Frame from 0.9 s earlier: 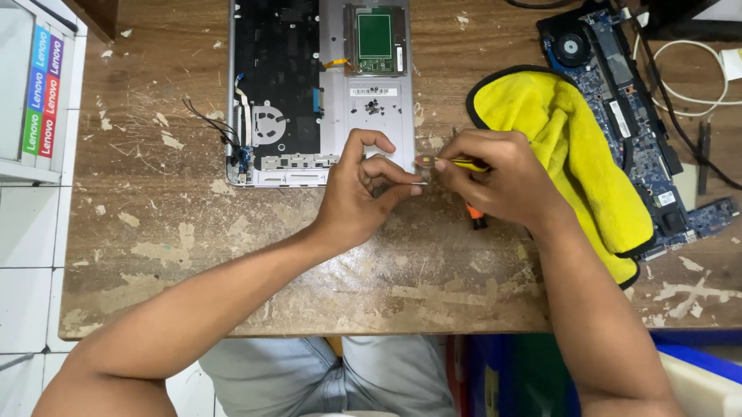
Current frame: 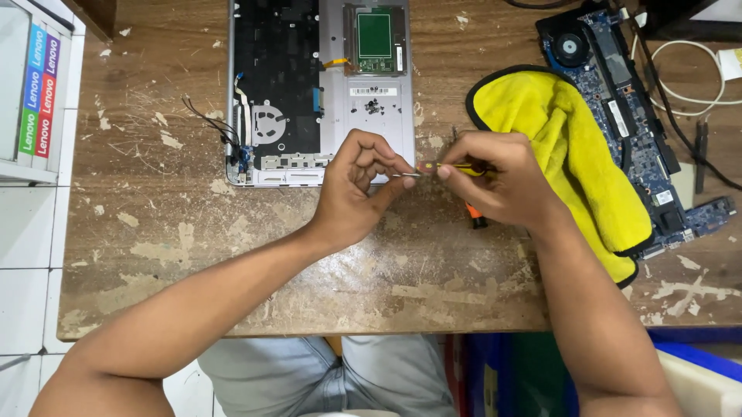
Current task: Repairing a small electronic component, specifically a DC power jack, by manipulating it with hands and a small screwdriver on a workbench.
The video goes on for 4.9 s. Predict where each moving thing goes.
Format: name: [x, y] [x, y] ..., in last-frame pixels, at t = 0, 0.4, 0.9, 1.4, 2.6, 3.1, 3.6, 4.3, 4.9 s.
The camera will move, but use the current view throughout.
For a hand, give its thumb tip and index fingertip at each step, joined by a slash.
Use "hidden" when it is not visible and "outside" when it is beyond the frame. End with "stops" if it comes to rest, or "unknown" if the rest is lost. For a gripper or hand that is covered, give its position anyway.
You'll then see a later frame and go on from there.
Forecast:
left hand: [413, 178]/[393, 155] [415, 181]/[396, 165] [410, 177]/[393, 161] [409, 175]/[392, 159] [413, 184]/[416, 173] [411, 180]/[414, 168] [411, 178]/[412, 165] [414, 184]/[402, 139] [416, 188]/[388, 147]
right hand: [437, 166]/[440, 175] [431, 163]/[436, 172] [441, 164]/[442, 172] [435, 172]/[434, 179] [435, 171]/[437, 180] [429, 171]/[432, 179] [423, 175]/[432, 186] [431, 168]/[438, 177] [437, 150]/[439, 159]

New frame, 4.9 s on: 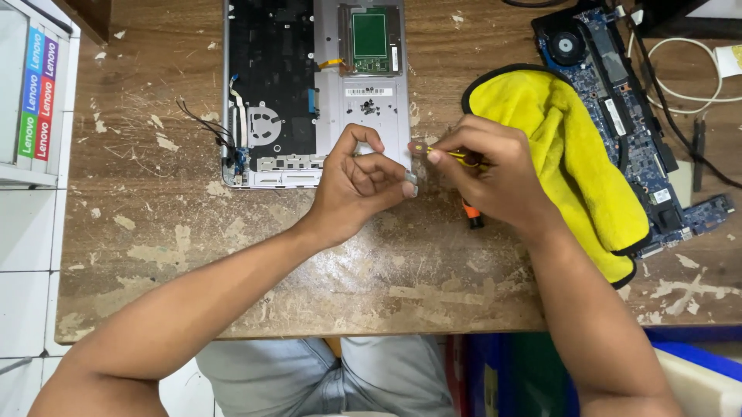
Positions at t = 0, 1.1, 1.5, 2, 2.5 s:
thin yellow-handled tool: [454, 155] [457, 152] [454, 160] [448, 172] [453, 156]
left hand: [412, 188]/[382, 147] [408, 185]/[376, 151] [408, 193]/[382, 162] [397, 185]/[385, 166] [396, 178]/[384, 163]
right hand: [431, 150]/[434, 159] [434, 152]/[437, 160] [428, 160]/[435, 170] [423, 172]/[426, 182] [432, 155]/[436, 161]

